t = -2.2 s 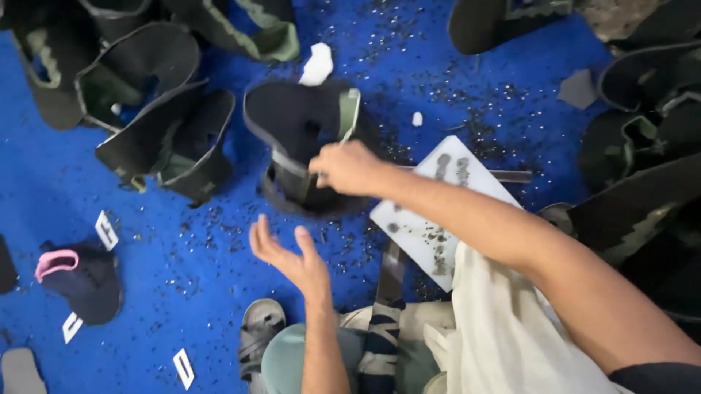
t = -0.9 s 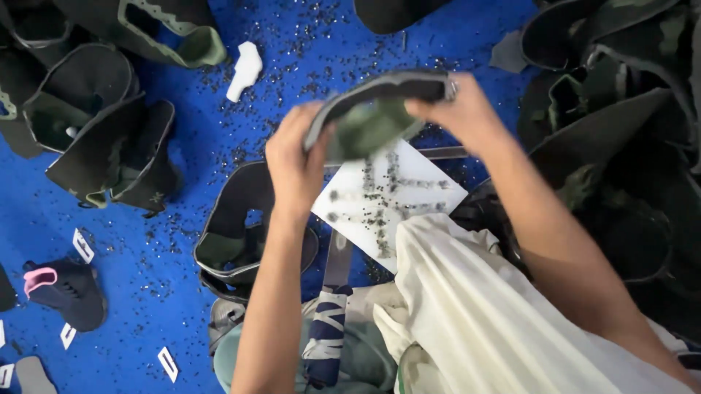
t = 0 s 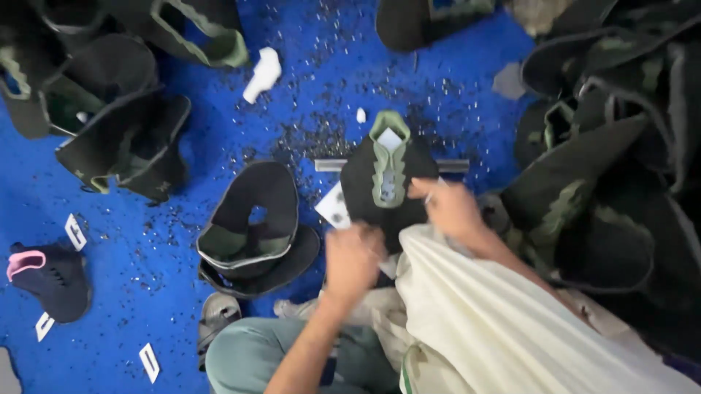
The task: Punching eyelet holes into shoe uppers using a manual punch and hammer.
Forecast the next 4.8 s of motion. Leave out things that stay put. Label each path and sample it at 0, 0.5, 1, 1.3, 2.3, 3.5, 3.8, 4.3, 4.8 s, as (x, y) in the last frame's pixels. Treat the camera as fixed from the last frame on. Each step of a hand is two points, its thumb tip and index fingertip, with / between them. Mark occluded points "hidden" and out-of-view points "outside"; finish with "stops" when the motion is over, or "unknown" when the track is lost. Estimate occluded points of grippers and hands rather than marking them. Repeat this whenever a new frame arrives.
metal hole punch: (429, 197) (457, 172) (430, 158) (402, 172) (406, 160) (404, 137) (401, 151) (398, 139) (377, 170)
flat steel hammer bar with cloth-wrapped handle: (332, 295) (332, 295) (332, 295) (334, 284) (325, 246) (276, 270) (372, 216) (326, 302) (295, 264)
left hand: (375, 247)/(372, 229) (356, 196)/(323, 164) (349, 254)/(328, 224) (346, 319)/(316, 277) (371, 288)/(343, 274) (369, 278)/(338, 271) (384, 253)/(365, 242) (380, 248)/(357, 231) (359, 299)/(330, 293)
right hand: (432, 198)/(416, 183) (460, 174)/(451, 154) (422, 166)/(415, 164) (396, 178)/(392, 179) (402, 160)/(397, 164) (399, 135)/(394, 140) (399, 146)/(393, 153) (390, 144)/(387, 135) (371, 169)/(365, 172)

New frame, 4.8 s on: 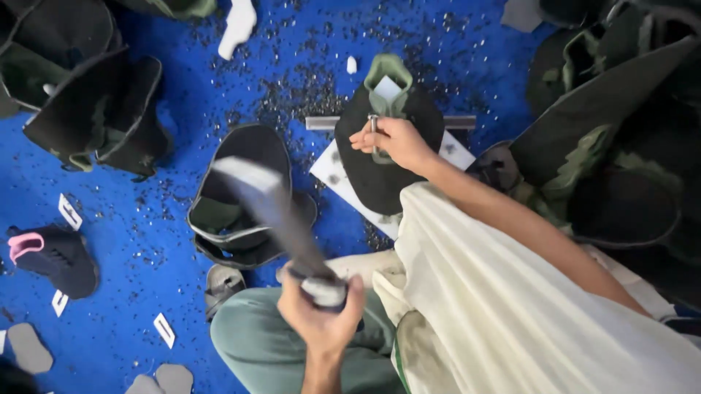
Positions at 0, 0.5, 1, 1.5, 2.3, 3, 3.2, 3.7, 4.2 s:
metal hole punch: (373, 131) (379, 137) (376, 134) (373, 131) (388, 75) (453, 105) (417, 162) (410, 177) (525, 89)
flat steel hammer bar with cloth-wrapped handle: (290, 241) (349, 213) (357, 190) (331, 231) (317, 194) (351, 279) (353, 267) stops
black shoe upper with green trim: hidden hidden hidden hidden hidden outside outside outside (422, 8)
left hand: (358, 278)/(326, 273) (368, 246)/(344, 237) (368, 236)/(346, 228) (361, 232)/(342, 231) (358, 237)/(331, 235) (350, 288)/(320, 263) (358, 170)/(326, 153) outside (436, 39)/(441, 25)
right hand: (366, 131)/(360, 134) (369, 146)/(360, 144) (373, 148)/(360, 139) (369, 130)/(359, 125) (381, 72)/(374, 81) (460, 96)/(444, 105) (423, 152)/(411, 167) (407, 166)/(399, 183) (472, 119)/(502, 74)

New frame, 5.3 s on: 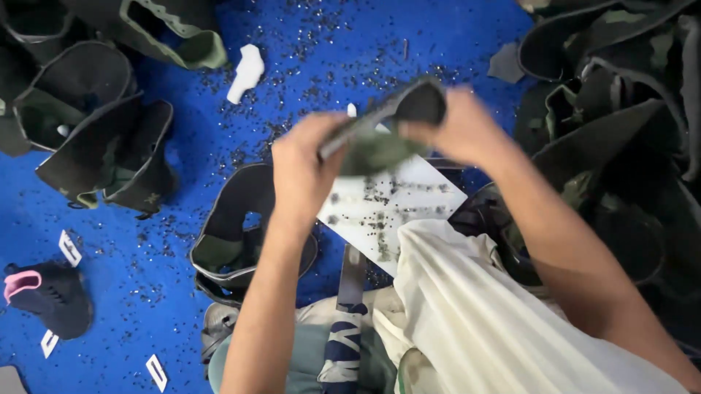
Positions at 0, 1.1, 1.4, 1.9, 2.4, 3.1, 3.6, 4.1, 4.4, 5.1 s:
metal hole punch: hidden (417, 157) (392, 173) (390, 192) (395, 160) (396, 150) (397, 135) (398, 127) (396, 133) hidden
flat steel hammer bar with cloth-wrapped handle: (346, 317) (346, 317) (352, 322) (326, 374) (290, 375) (324, 364) (306, 368) (287, 364) (370, 211) (350, 235)
black shoe upper with green trim: (381, 129) (383, 185) stops
left hand: (347, 145)/(348, 122) (371, 332)/(343, 291) (364, 355)/(331, 308) (385, 311)/(346, 282) (365, 337)/(315, 327) (378, 288)/(346, 279) (368, 285)/(338, 281) (370, 287)/(331, 280) (377, 248)/(358, 240) (361, 277)/(340, 271)
right hand: (409, 135)/(403, 106) (408, 170)/(399, 162) (386, 176)/(384, 178) (384, 192)/(372, 183) (392, 154)/(387, 160) (389, 158)/(383, 159) (391, 136)/(385, 137) (393, 119)/(387, 125) (396, 129)/(388, 125) (361, 186)/(355, 184)

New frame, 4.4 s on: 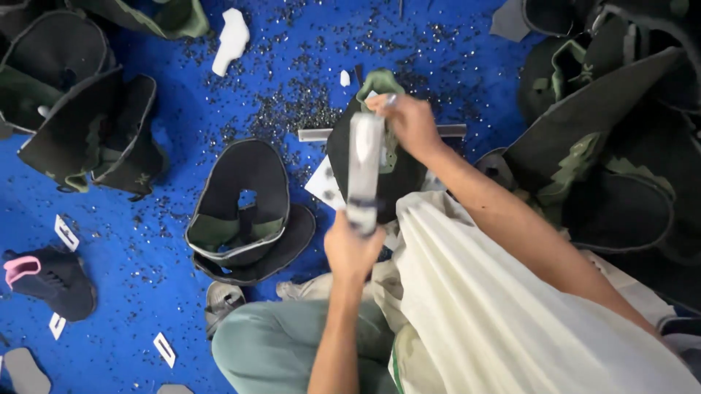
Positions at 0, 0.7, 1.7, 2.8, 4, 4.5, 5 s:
metal hole punch: (390, 102) hidden (363, 139) (362, 101) (404, 172) (430, 131) (417, 154)
flat steel hammer bar with cloth-wrapped handle: (364, 184) (346, 209) (321, 254) (306, 279) (360, 302) stops
black shoe upper with green trim: (241, 201) (241, 201) (241, 201) (241, 201) (252, 206) (386, 164) (375, 154)
left hand: (374, 222)/(355, 215) (359, 252)/(338, 247) (358, 246)/(331, 238) (355, 223)/(324, 207) (249, 195)/(202, 173) (341, 196)/(341, 170) (347, 202)/(367, 174)
right hand: (389, 97)/(380, 94) (355, 160)/(349, 158) (360, 139)/(351, 132) (359, 109)/(353, 105) (401, 165)/(392, 177) (422, 151)/(410, 112) (423, 141)/(396, 118)

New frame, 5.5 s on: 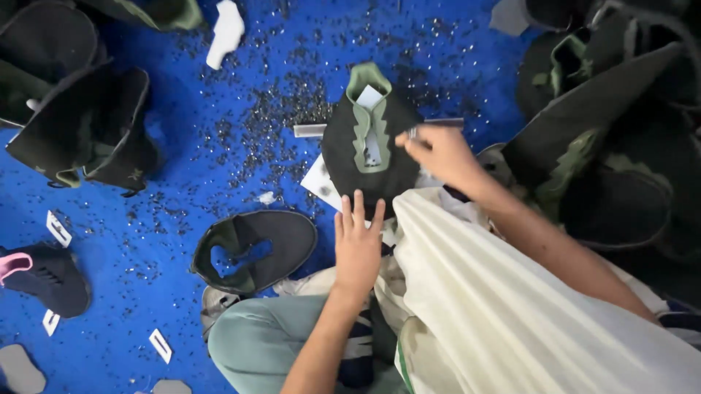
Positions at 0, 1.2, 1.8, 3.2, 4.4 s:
metal hole punch: (414, 136) (390, 141) (389, 131) (378, 81) (359, 139)
flat steel hammer bar with cloth-wrapped handle: (359, 345) (352, 221) (358, 211) (267, 342) (328, 223)
left hand: (373, 239)/(378, 205) (370, 256)/(349, 245) (377, 248)/(352, 232) (341, 265)/(300, 264) (353, 260)/(330, 252)
right hand: (408, 154)/(398, 144) (382, 145)/(374, 146) (381, 137)/(373, 138) (370, 86)/(370, 92) (354, 144)/(346, 145)

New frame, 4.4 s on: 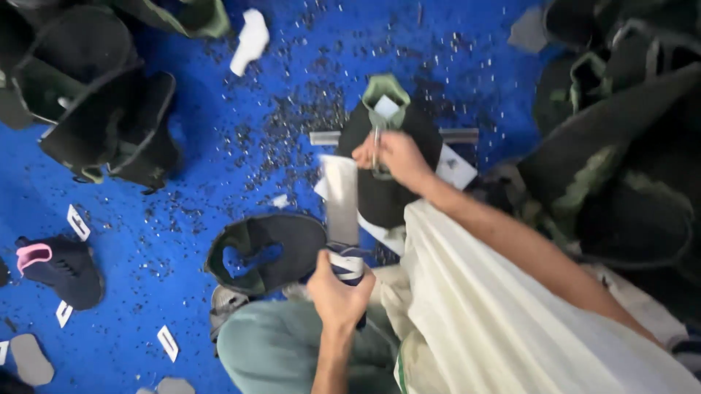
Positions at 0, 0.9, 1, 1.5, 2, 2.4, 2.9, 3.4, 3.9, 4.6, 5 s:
metal hole punch: (377, 148) (378, 129) (378, 129) (377, 130) (380, 103) (444, 102) (435, 181) (434, 184) (441, 188) (437, 38) (434, 194)
flat steel hammer bar with cloth-wrapped handle: (343, 228) (311, 331) (363, 199) (335, 240) (290, 345) (343, 283) (353, 322) stops
black shoe upper with green trim: (389, 153) (389, 153) (389, 153) (389, 153) (389, 153) (389, 153) (377, 68) hidden hidden hidden hidden
black shoe upper with green trim: (267, 253) (267, 253) (267, 253) (267, 253) (267, 253) (267, 253) (267, 253) (270, 252) (394, 221) (389, 62) (396, 153)
left hand: (367, 266)/(344, 257) (366, 258)/(336, 246) (372, 246)/(350, 233) (365, 233)/(344, 230) (350, 257)/(317, 246) (354, 318)/(324, 302) (327, 29)/(325, 27) (255, 231)/(236, 220) (360, 219)/(351, 201) (356, 89)/(360, 63) (385, 211)/(395, 183)
right hand: (372, 152)/(364, 153) (373, 132)/(365, 131) (373, 147)/(360, 139) (375, 126)/(369, 126) (373, 109)/(371, 111) (445, 95)/(430, 105) (442, 166)/(432, 178) (436, 168)/(428, 181) (438, 204)/(416, 182) (422, 57)/(406, 30) (438, 191)/(415, 162)

